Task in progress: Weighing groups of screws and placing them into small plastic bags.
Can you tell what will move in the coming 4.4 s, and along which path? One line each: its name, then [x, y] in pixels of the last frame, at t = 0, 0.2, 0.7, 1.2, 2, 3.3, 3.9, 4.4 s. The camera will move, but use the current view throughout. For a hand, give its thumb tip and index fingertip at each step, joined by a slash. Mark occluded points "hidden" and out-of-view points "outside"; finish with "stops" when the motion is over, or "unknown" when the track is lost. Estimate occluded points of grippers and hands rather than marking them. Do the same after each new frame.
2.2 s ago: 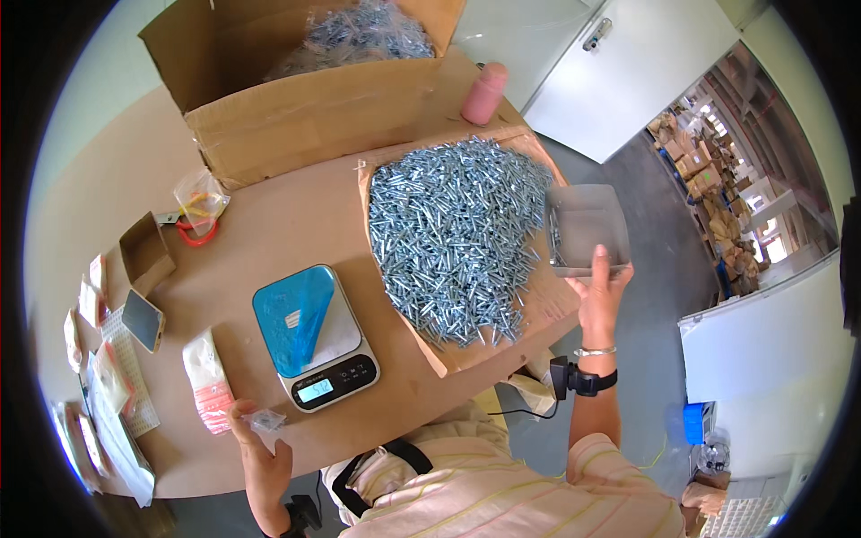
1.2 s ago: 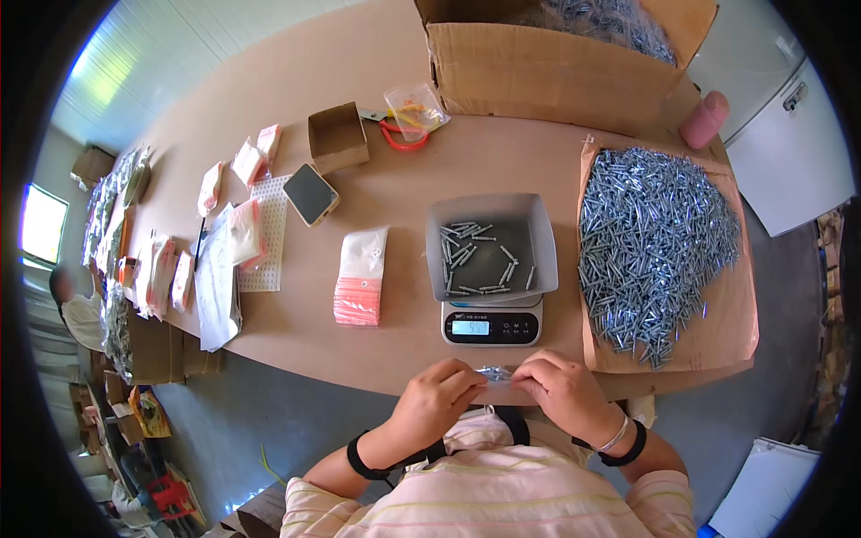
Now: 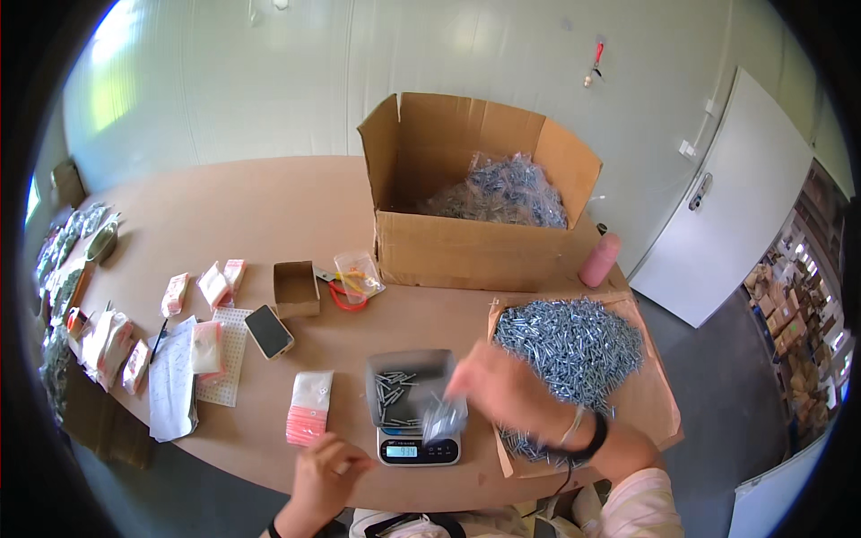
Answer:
translucent gray plastic tray: [410, 387] [410, 387] [410, 387] [410, 387] [410, 387] [354, 412] [335, 416] [393, 421]
small clear zip bag: [443, 417] [528, 202] hidden hidden hidden hidden hidden hidden
small clear zip bag: hidden hidden [311, 401] [311, 403] [293, 470] [374, 437] [381, 429] [372, 439]
left hand: [369, 467]/[361, 465] [314, 447]/[315, 408] [311, 444]/[318, 425] [306, 440]/[310, 420] [295, 457]/[293, 459] [389, 441]/[376, 431] [392, 430]/[376, 430] [388, 435]/[362, 434]
right hand: [457, 388]/[460, 386] [542, 204]/[550, 195] [402, 399]/[395, 376] [412, 401]/[405, 392] [548, 335]/[551, 327] [383, 436]/[396, 358] [378, 469]/[381, 380] [427, 485]/[435, 434]

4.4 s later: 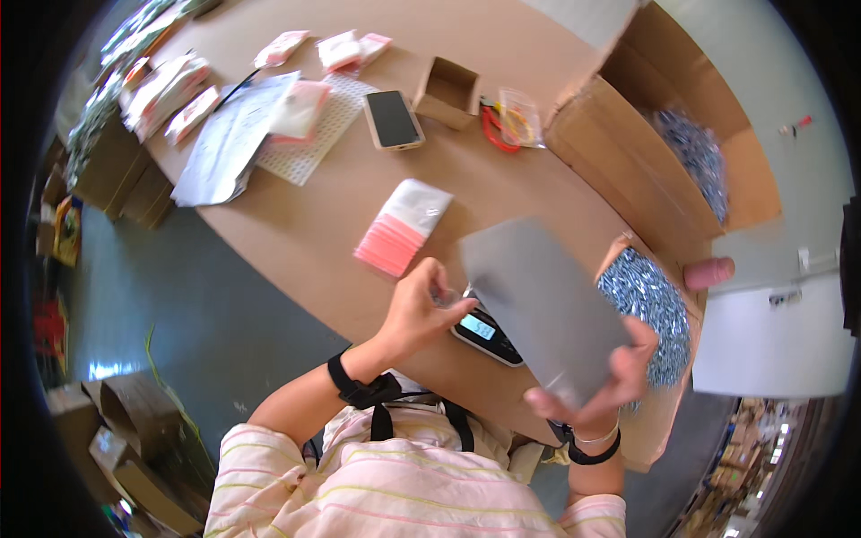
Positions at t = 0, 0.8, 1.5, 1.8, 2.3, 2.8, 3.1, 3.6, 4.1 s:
translucent gray plastic tray: [545, 309] [661, 404] [525, 268] [534, 272] stops
small clear zip bag: [448, 297] [399, 302] [433, 345] [468, 381] [477, 381] [480, 378] [479, 381] [505, 359] [525, 385]
left hand: [470, 303]/[442, 287] [382, 300]/[395, 272] [409, 340]/[430, 340] [459, 381]/[468, 374] [449, 382]/[452, 377] [465, 385]/[468, 380] [465, 385]/[476, 380] [475, 352]/[485, 353] [509, 376]/[523, 365]
right hand: [514, 394]/[580, 349] [655, 410]/[669, 424] [582, 278]/[569, 277] [496, 384]/[514, 328] [487, 397]/[493, 390] [481, 394]/[488, 382] [491, 387]/[494, 379] [525, 371]/[528, 357] [534, 392]/[549, 380]

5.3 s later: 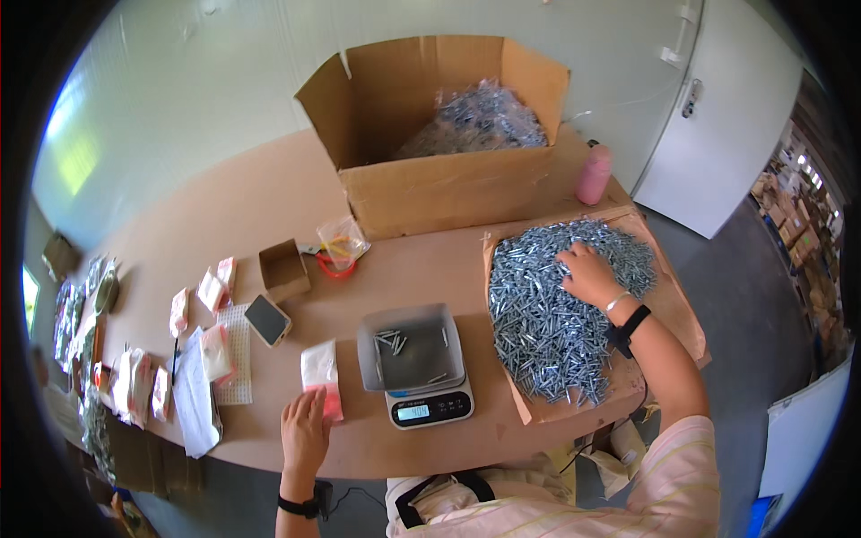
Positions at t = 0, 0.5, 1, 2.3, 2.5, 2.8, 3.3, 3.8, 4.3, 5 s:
small clear zip bag: [319, 374] [319, 374] [319, 373] [312, 435] [324, 425] [342, 446] [350, 448] [364, 435] stops
left hand: [329, 422]/[322, 391] [326, 406]/[330, 397] [324, 406]/[327, 390] [315, 427]/[308, 432] [318, 420]/[315, 419] [339, 437]/[335, 436] [376, 450]/[361, 445] [383, 436]/[367, 429] stops
right hand: [564, 281]/[563, 261] [563, 261]/[563, 259] [435, 331]/[430, 311] [544, 320]/[536, 290] [558, 324]/[548, 305] [557, 299]/[554, 296] [449, 330]/[444, 311] [545, 315]/[544, 309] [520, 301]/[515, 297] [538, 331]/[539, 326]

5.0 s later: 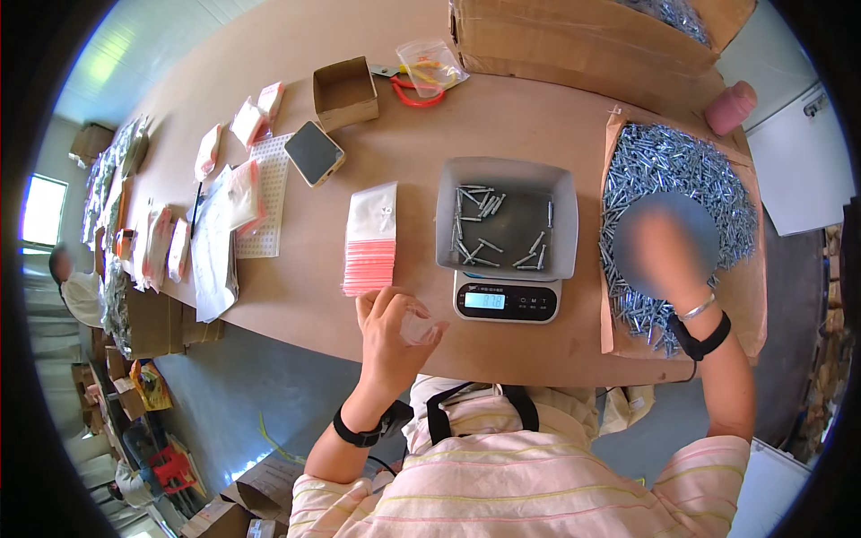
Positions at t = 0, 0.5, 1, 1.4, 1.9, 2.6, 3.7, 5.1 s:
translucent gray plastic tray: [506, 221] [506, 221] [506, 221] [506, 221] [459, 260] [330, 321] [737, 301] [600, 214]
small clear zip bag: [418, 328] [415, 328] [423, 331] [424, 315] [445, 289] [453, 277] [418, 314] [471, 344]
left hand: [437, 326]/[420, 316] [431, 326]/[416, 315] [444, 332]/[428, 322] [444, 314]/[428, 306] [456, 289]/[441, 281] [473, 284]/[452, 263] [402, 327]/[395, 289] [450, 356]/[457, 351]
right hand: [640, 244]/[642, 240] [674, 228]/[666, 217] [586, 209]/[586, 199] [570, 215]/[577, 211] [549, 223]/[569, 138] [463, 373]/[445, 283] [703, 311]/[745, 323] [661, 211]/[630, 205]

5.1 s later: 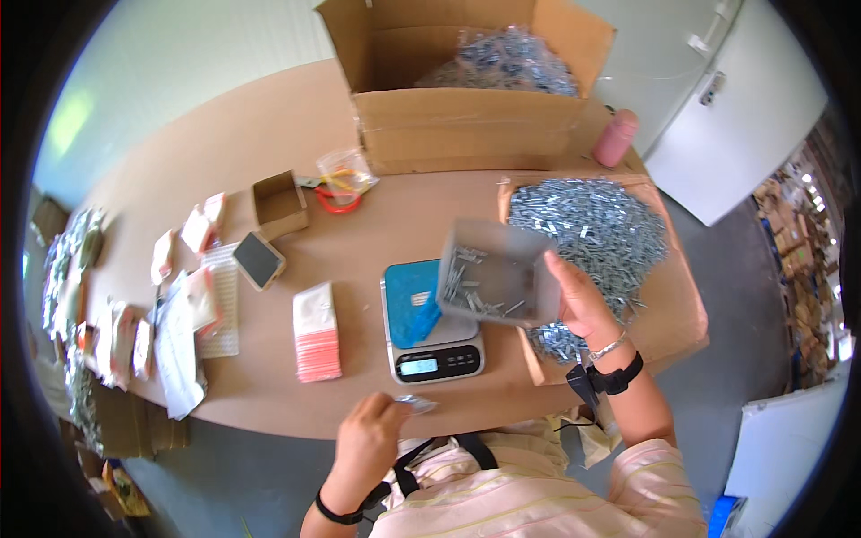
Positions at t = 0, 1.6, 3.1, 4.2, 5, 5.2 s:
translucent gray plastic tray: [498, 273] [444, 285] [444, 285] [444, 285] [375, 337] [346, 350]
small clear zip bag: [416, 405] [463, 404] hidden hidden hidden hidden
small clear zip bag: hidden [317, 324] [310, 332] [348, 394] [385, 368] [381, 365]
left hand: [401, 419]/[405, 413] [461, 423]/[459, 414] [319, 370]/[327, 354] [359, 396]/[351, 397] [401, 372]/[385, 358] [397, 365]/[382, 356]
right hand: [551, 254]/[527, 258] [473, 421]/[472, 413] [426, 326]/[427, 312] [545, 255]/[548, 231] [415, 336]/[425, 246] [390, 381]/[377, 291]

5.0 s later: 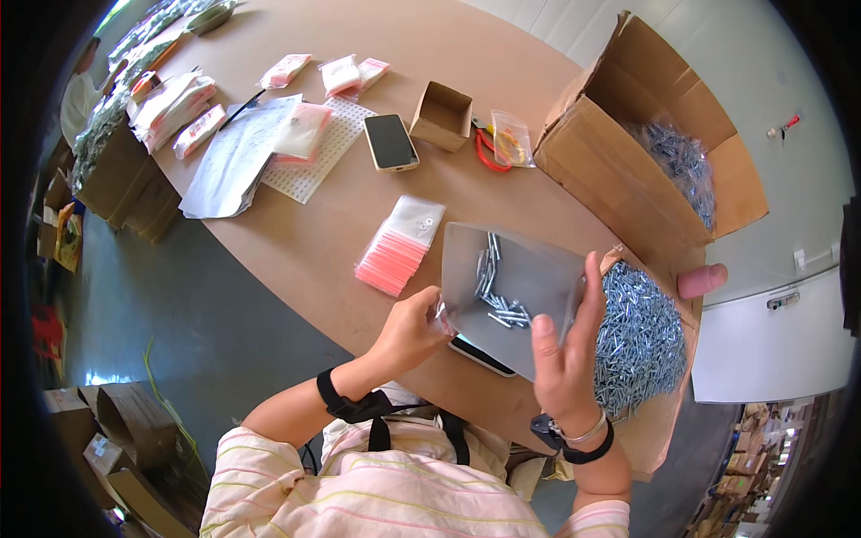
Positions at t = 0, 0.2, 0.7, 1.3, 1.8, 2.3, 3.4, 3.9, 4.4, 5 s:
translucent gray plastic tray: [511, 293] [489, 286] [474, 294] [549, 297] [666, 447] [653, 415] [554, 311] [543, 293] stops
small clear zip bag: [443, 317] [445, 313] [444, 309] [428, 319] [406, 313] [403, 320] [448, 369] [475, 396] [479, 392] [495, 396]
left hand: [451, 331]/[445, 309] [455, 323]/[448, 306] [465, 318]/[461, 291] [449, 325]/[433, 308] [420, 326]/[390, 290] [398, 340]/[389, 292] [407, 368]/[431, 369] [443, 394]/[450, 388] [445, 400]/[453, 394] [448, 383]/[448, 379]
right hand: [545, 316]/[594, 257] [496, 337]/[559, 261] [486, 376]/[536, 309] [584, 342]/[621, 292] [662, 465]/[662, 473] [633, 421]/[649, 442] [602, 331]/[585, 319] [479, 412]/[483, 402] [477, 414]/[484, 406] [507, 399]/[512, 393]

